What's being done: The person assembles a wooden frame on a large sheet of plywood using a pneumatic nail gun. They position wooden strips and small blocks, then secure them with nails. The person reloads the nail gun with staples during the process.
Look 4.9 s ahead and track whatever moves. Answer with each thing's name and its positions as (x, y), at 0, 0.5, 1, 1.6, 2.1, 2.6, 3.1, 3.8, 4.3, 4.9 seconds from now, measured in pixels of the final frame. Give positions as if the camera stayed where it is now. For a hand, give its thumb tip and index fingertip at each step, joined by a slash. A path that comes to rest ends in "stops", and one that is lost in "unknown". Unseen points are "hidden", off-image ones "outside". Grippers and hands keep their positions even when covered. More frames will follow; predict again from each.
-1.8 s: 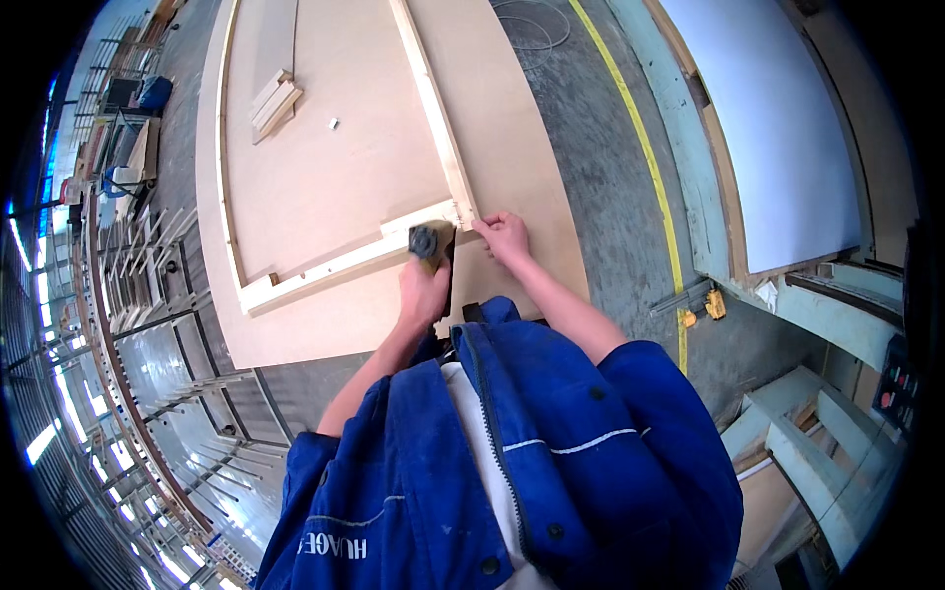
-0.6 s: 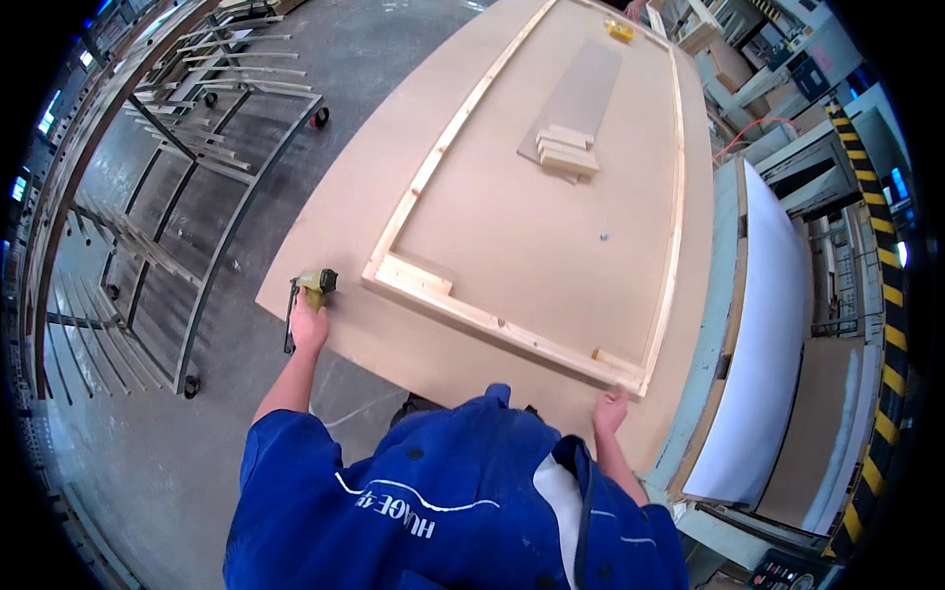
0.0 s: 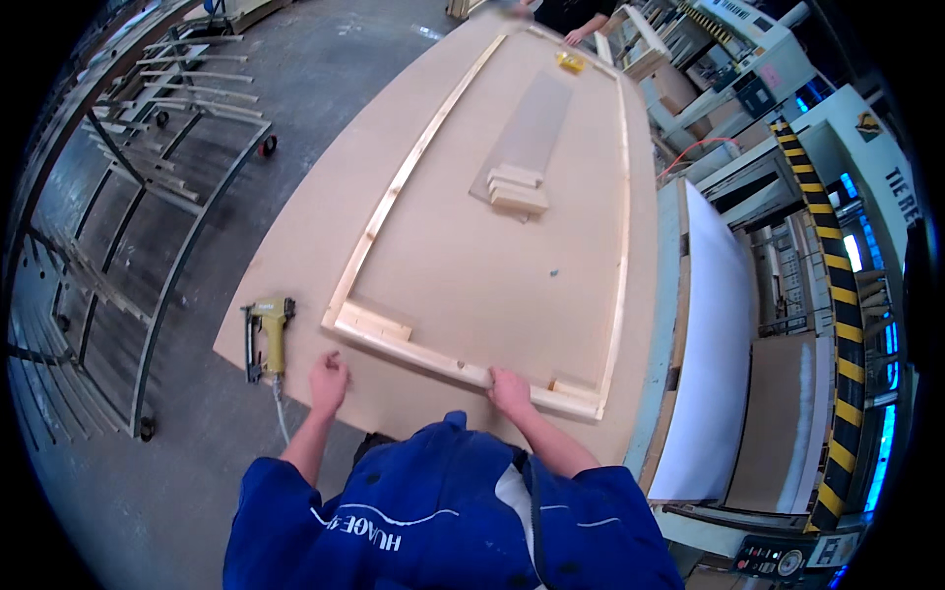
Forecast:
rectangular wooden frame: (461, 370) (465, 361) (514, 219) (675, 370) (494, 365) (470, 368) (466, 370) (457, 365) stops
left hand: (345, 366)/(336, 352) (375, 330)/(381, 334) (455, 324)/(470, 276) (536, 367)/(551, 336) (452, 353)/(465, 340) (427, 359)/(431, 349) (444, 398)/(451, 360) (353, 449)/(346, 423) (294, 356)/(279, 330) (287, 358)/(265, 318)
right hand: (487, 393)/(493, 376) (500, 390)/(508, 376) (568, 350)/(584, 315) (629, 381)/(653, 345) (534, 375)/(529, 367) (496, 383)/(486, 386) (507, 412)/(515, 393) (484, 412)/(499, 372) (488, 398)/(513, 371) (390, 347)/(400, 303)

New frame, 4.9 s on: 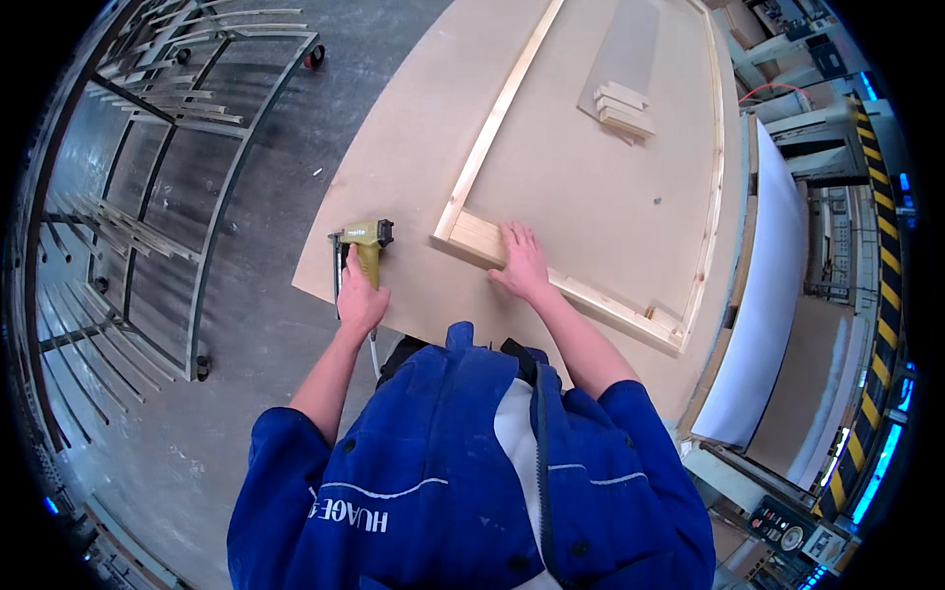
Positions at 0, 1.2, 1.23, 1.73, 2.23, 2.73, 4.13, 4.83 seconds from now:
yellow pneumatic nail gun: (362, 248) (431, 243) (431, 244) (423, 244) (428, 247) (427, 225) (450, 228) (484, 242)
left hand: (378, 288)/(349, 246) (437, 263)/(419, 263) (436, 264)/(419, 264) (427, 264)/(413, 261) (429, 267)/(415, 264) (429, 248)/(416, 245) (434, 237)/(435, 226) (466, 247)/(463, 234)
right hand: (494, 269)/(506, 222) (493, 256)/(490, 225) (493, 256)/(490, 225) (492, 255)/(489, 225) (491, 254)/(489, 225) (493, 258)/(489, 224) (516, 256)/(524, 244) (515, 258)/(523, 245)

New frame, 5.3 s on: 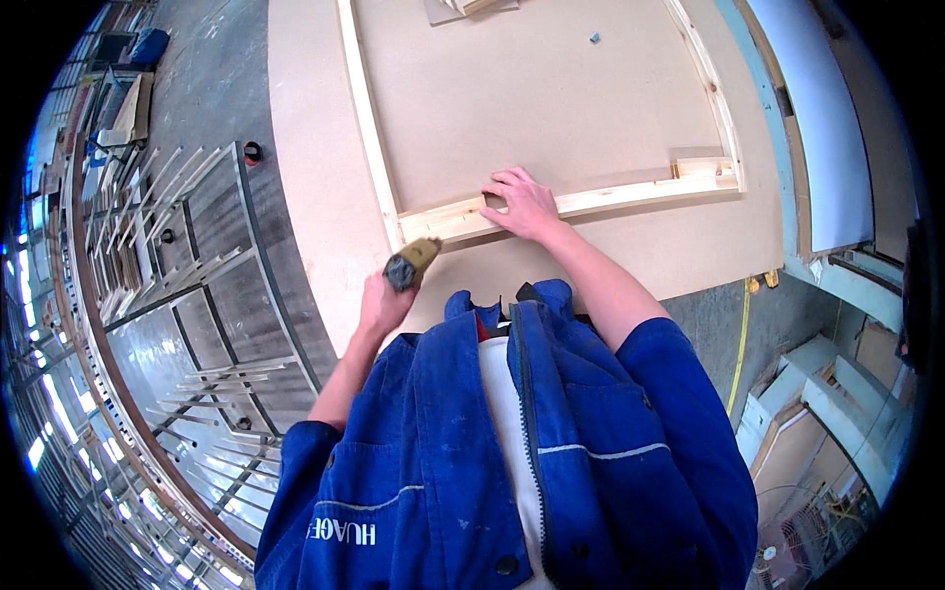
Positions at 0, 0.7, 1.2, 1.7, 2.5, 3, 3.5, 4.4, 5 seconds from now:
yellow pneumatic nail gun: (411, 263) (439, 308) (456, 292) (615, 270) (583, 285) (710, 223) (708, 174) (706, 184) (708, 195)
rectangular wooden frame: (579, 204) (575, 190) (608, 198) stops
left hand: (419, 279)/(410, 269) (441, 326)/(430, 320) (474, 308)/(463, 315) (612, 290)/(599, 281) (602, 298)/(583, 299) (726, 238)/(706, 240) (724, 191)/(708, 199) (720, 199)/(705, 207) (723, 211)/(710, 221)
right hand: (486, 212)/(487, 190) (500, 219)/(505, 190) (620, 263)/(633, 223) (662, 277)/(667, 234) (712, 192)/(713, 144) (711, 195)/(715, 144) stops

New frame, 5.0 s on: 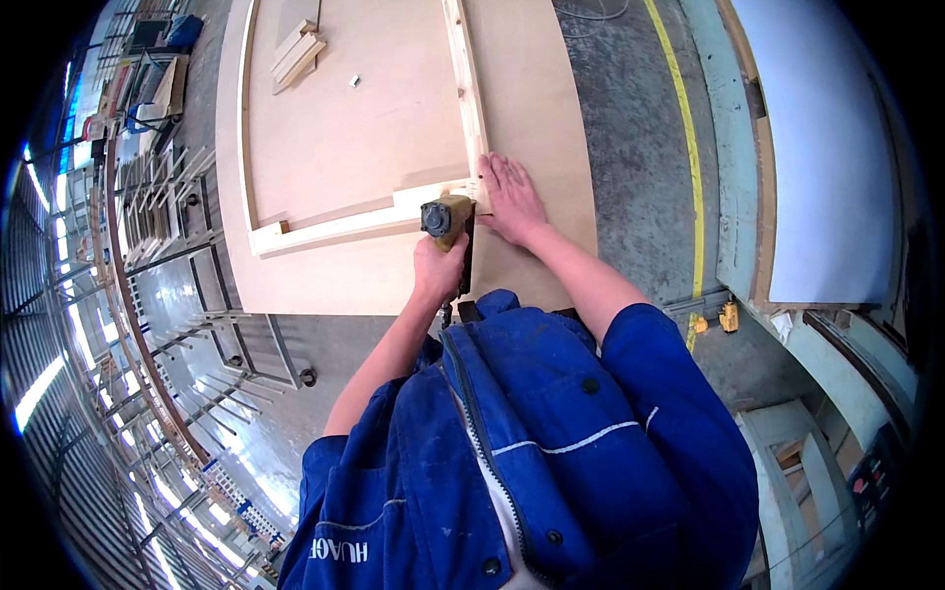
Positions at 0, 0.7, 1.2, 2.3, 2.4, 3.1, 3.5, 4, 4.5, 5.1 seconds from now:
yellow pneumatic nail gun: (446, 220) (452, 227) (435, 232) (390, 211) (390, 212) (414, 202) (427, 204) (402, 213) (410, 315) (296, 288)
rectangular wooden frame: (356, 224) (356, 224) (356, 224) (356, 224) (356, 224) (356, 224) (356, 224) (356, 224) (356, 224) (327, 231)
left hand: (463, 237)/(456, 246) (469, 243)/(462, 246) (454, 244)/(450, 246) (381, 225)/(386, 211) (382, 227)/(384, 212) (406, 220)/(407, 205) (413, 215)/(418, 204) (414, 233)/(410, 216) (404, 329)/(396, 314) (299, 301)/(301, 279)

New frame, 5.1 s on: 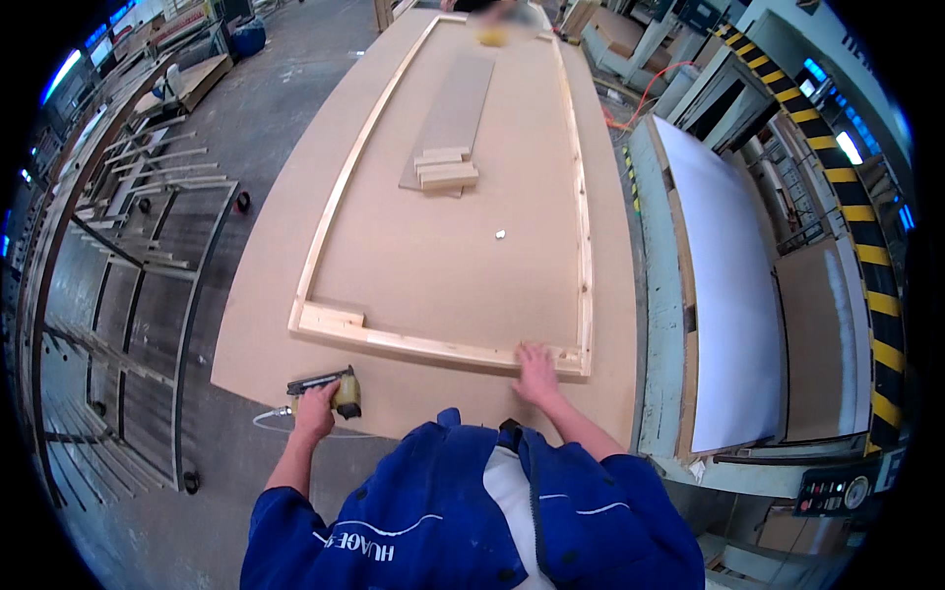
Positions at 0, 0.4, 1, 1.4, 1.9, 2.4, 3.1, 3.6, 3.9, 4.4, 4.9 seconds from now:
rectangular wooden frame: (436, 350) (428, 349) (416, 346) (394, 274) (704, 199) stops
left hand: (324, 407)/(336, 383) (360, 392)/(354, 367) (344, 319)/(347, 321) (364, 256)/(355, 243) (548, 350)/(563, 311) (360, 544)/(362, 546) (333, 586)/(332, 583) outside/(349, 589) (245, 562)/(249, 560) (91, 461)/(91, 453) unknown
right hand: (515, 383)/(520, 348) (499, 368)/(498, 351) (501, 363)/(499, 344) (526, 322)/(529, 298) (552, 384)/(550, 385) (501, 419)/(500, 421) (340, 465)/(345, 465) (299, 451)/(304, 451) (254, 420)/(257, 421) (253, 401)/(256, 400) (236, 423)/(244, 423)

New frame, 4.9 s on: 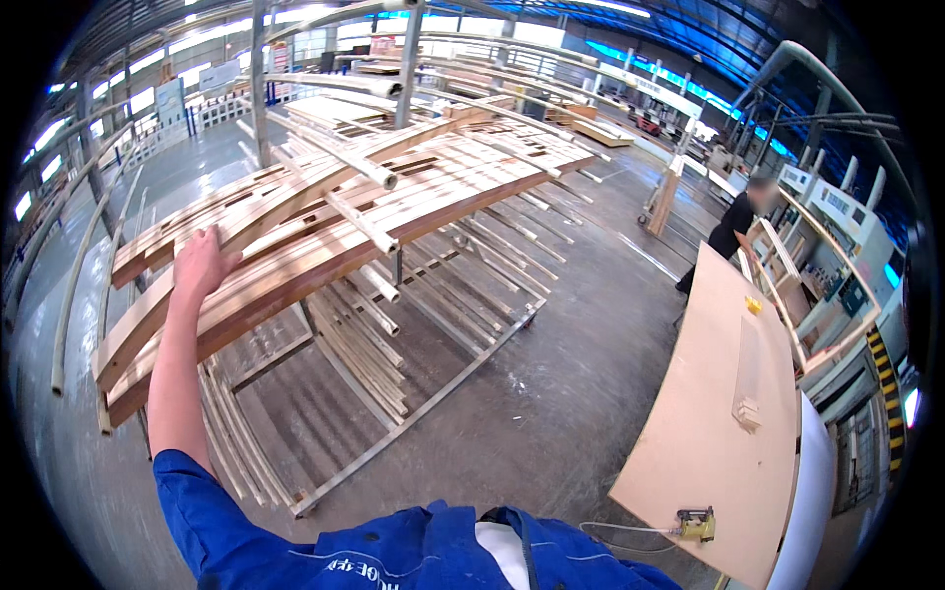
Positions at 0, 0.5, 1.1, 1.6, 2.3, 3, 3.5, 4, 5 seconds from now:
pair of long wooden strips: (303, 189) (377, 230) (565, 317) (559, 362) (548, 423) (605, 575) (664, 585) (699, 567) (682, 512)
pair of short marked wooden blocks: (470, 117) (514, 122) (558, 151) (559, 173) (521, 226) (690, 444) (739, 484) (750, 475) (697, 456)
left hand: (236, 258)/(212, 232) (294, 314)/(254, 299) outside (490, 564)/(417, 534) outside outside outside outside outside
right hand: (559, 529)/(558, 531) (534, 441)/(530, 436) (516, 237)/(466, 235) (473, 347)/(418, 359) (517, 261)/(482, 254) (661, 496)/(638, 485) (706, 523)/(689, 513) (709, 510)/(689, 506) (706, 473)/(709, 464)

